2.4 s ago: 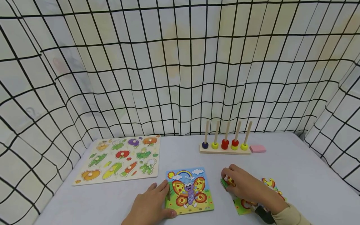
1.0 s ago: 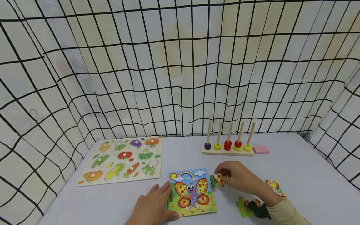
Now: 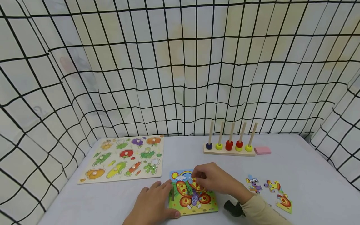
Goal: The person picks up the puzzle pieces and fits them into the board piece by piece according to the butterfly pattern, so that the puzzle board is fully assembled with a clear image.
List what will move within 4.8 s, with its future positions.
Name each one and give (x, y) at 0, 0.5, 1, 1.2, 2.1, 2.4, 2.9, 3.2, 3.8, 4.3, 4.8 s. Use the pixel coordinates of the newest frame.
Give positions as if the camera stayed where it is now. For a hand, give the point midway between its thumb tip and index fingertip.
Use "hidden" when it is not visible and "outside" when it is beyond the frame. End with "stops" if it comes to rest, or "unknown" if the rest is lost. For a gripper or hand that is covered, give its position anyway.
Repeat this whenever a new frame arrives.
puzzle piece with tree and butterfly wing: (194, 186) (179, 189) stops
right hand: (187, 180) (177, 181) (176, 182) (176, 182) (174, 186) (174, 190) stops

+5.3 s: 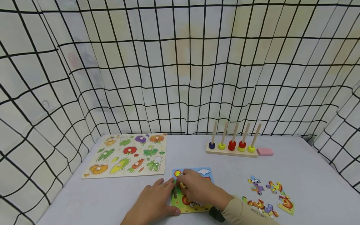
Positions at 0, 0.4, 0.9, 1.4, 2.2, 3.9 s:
right hand: (171, 189) (175, 187) (197, 180) (226, 171) (243, 178) (244, 188)

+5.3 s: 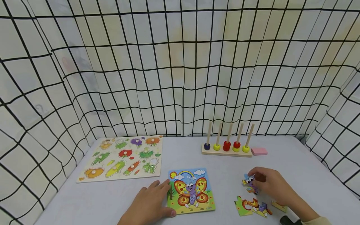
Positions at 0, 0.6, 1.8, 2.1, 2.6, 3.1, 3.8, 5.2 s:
puzzle piece with purple butterfly face: (251, 183) (238, 180) (204, 185) (198, 184) (193, 186) stops
right hand: (241, 179) (230, 173) (196, 179) (193, 179) (187, 180) (183, 182) (183, 183) (197, 174)

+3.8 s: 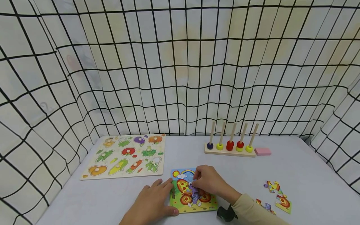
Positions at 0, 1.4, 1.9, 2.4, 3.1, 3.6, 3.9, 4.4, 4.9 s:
right hand: (186, 182) (200, 174) (216, 171) (235, 170) (252, 178) (254, 179) (255, 182) (257, 185) (258, 184)

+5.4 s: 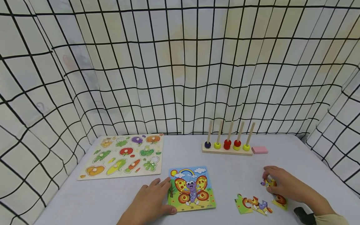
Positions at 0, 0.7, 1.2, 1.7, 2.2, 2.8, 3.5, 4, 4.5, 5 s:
puzzle piece with yellow wing and purple tab: (269, 182) (269, 181) (268, 182) (266, 181) (264, 179) (253, 176) (234, 177) (219, 177) (206, 180) (202, 182)
right hand: (256, 184) (255, 183) (256, 181) (260, 177) (259, 174) (249, 171) (230, 172) (214, 172) (202, 174) (197, 177)

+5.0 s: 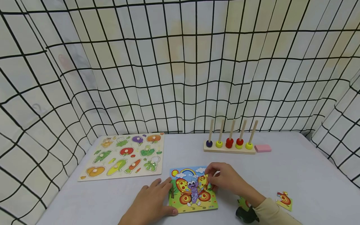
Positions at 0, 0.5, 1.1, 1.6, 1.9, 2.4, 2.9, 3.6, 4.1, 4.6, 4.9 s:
right hand: (199, 177) (197, 178) (198, 178) (198, 178) (196, 180) (195, 184) (196, 182) (198, 182) (199, 185) (216, 183) (222, 189)

